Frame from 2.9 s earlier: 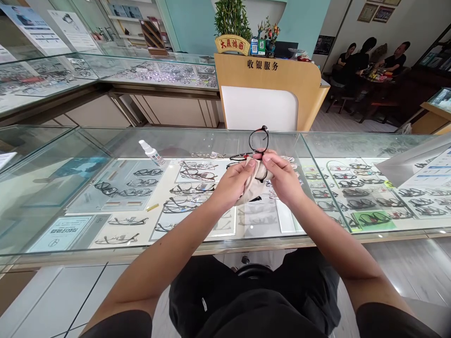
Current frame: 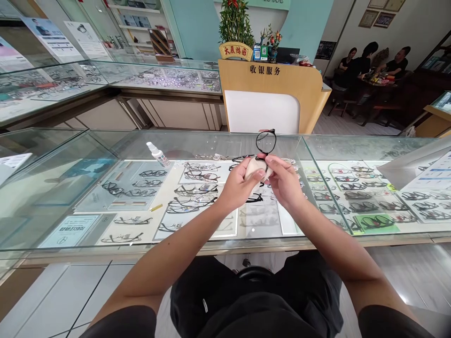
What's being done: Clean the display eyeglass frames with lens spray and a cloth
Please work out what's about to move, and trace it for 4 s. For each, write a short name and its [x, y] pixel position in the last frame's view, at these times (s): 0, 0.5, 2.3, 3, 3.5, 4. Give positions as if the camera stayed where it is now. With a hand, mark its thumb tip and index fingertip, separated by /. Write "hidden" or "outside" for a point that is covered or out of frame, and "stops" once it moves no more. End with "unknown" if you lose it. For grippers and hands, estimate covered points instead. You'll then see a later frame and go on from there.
black round eyeglasses with orange tag: [265, 157] [265, 155] [255, 164] [261, 161] stops
beige cleaning cloth: [255, 171] [257, 171] [240, 190] [253, 186] [253, 190] [255, 187]
right hand: [265, 159]/[261, 163] [266, 158]/[263, 160] [267, 173]/[256, 169] [264, 166]/[263, 166] stops

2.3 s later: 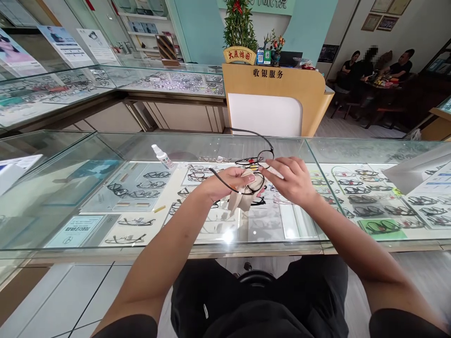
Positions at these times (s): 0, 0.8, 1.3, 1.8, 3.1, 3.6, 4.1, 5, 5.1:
black round eyeglasses with orange tag: [259, 167] [264, 164] [264, 167] [264, 168] [264, 167] [268, 165] [261, 176] [260, 179] [260, 180]
beige cleaning cloth: [244, 193] [257, 190] [256, 193] [259, 190] [261, 190] [261, 191] [258, 187] [252, 181] [253, 176]
left hand: [260, 176]/[255, 182] [269, 178]/[267, 180] [272, 179]/[268, 178] [270, 182]/[266, 180] [269, 177]/[267, 181] [265, 170]/[261, 178] unknown
right hand: [270, 176]/[259, 172] [267, 169]/[266, 169] [267, 172]/[267, 172] [267, 171]/[266, 172] [267, 169]/[266, 174] [272, 165]/[271, 171] [263, 176]/[262, 180] [260, 177]/[264, 184] [261, 177]/[266, 183]

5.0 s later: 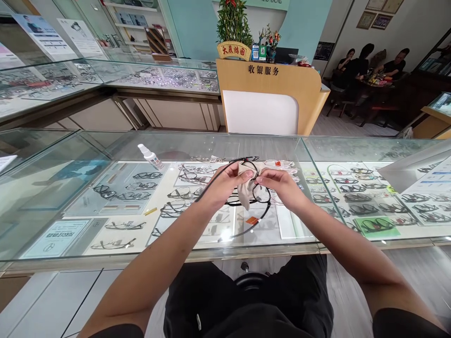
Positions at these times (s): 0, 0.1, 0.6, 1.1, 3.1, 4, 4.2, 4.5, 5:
black round eyeglasses with orange tag: [254, 181] [255, 181] [256, 181] [258, 182] [287, 150] [310, 141] [309, 120] [270, 89] [247, 56]
beige cleaning cloth: [245, 183] [247, 178] [247, 179] [245, 182] [113, 202] [106, 203] stops
left hand: [257, 175]/[250, 174] [258, 177]/[252, 169] [256, 165]/[248, 170] [260, 167]/[249, 170] [151, 151]/[148, 150] [291, 149]/[301, 152] [282, 128]/[294, 129] [230, 85]/[228, 72] [192, 57]/[185, 40]
right hand: [254, 179]/[258, 185] [255, 179]/[261, 185] [257, 177]/[262, 184] [258, 177]/[262, 184] [293, 149]/[288, 152] [319, 138]/[310, 144] [336, 137]/[323, 147] [318, 124]/[316, 116] [293, 72]/[296, 58]

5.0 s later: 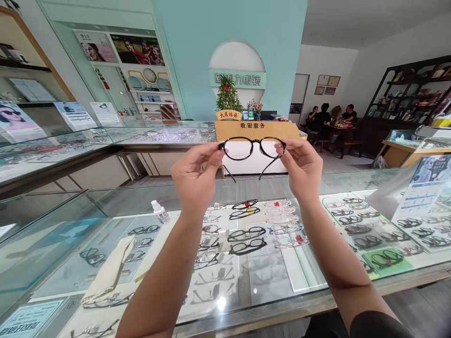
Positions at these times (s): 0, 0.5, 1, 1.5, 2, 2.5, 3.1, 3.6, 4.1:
left hand: [223, 152]/[220, 145] [225, 153]/[221, 148] [242, 163]/[229, 142] [244, 162]/[223, 145] [247, 165]/[226, 150] [250, 166]/[227, 153] [248, 163]/[228, 152] [247, 162]/[231, 153] [247, 161]/[236, 156]
right hand: [281, 151]/[282, 144] [282, 153]/[280, 149] [282, 154]/[278, 153] [263, 162]/[274, 145] [261, 161]/[271, 144] [261, 162]/[264, 150] [261, 161]/[267, 156] [262, 161]/[274, 156] [263, 161]/[275, 153]

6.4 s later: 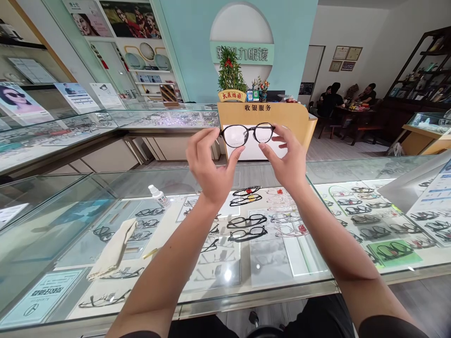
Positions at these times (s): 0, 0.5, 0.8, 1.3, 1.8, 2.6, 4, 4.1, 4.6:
black round eyeglasses with orange tag: [249, 133] [248, 133] [244, 135] [243, 136] [245, 136] [251, 147] [252, 141] [251, 142] [251, 155]
left hand: [246, 149]/[220, 131] [247, 149]/[222, 132] [242, 148]/[214, 130] [243, 151]/[213, 126] [244, 152]/[219, 127] [248, 156]/[229, 129] [259, 153]/[258, 153] [256, 150]/[255, 153] [249, 154]/[247, 163]
right hand: [260, 144]/[269, 127] [261, 144]/[273, 122] [266, 143]/[274, 126] [274, 134]/[268, 131] [274, 135]/[267, 133] [264, 144]/[261, 141] [255, 150]/[254, 151] [253, 153]/[249, 153] [255, 157]/[257, 168]

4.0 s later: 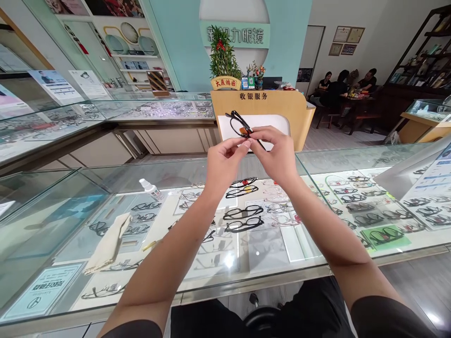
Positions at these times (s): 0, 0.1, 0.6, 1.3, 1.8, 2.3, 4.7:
black round eyeglasses with orange tag: [245, 130] [243, 131] [244, 147] [244, 200] stops
left hand: [252, 142]/[251, 143] [249, 140]/[248, 144] [242, 144]/[240, 154] [242, 202]/[243, 202] [239, 202]/[241, 202] [241, 202]/[242, 199] [242, 183]/[238, 183]
right hand: [248, 139]/[247, 141] [246, 143]/[242, 144] [248, 147]/[251, 159] [258, 148]/[268, 167] [251, 168]/[271, 167] [244, 172]/[268, 172] [246, 174]/[263, 182]

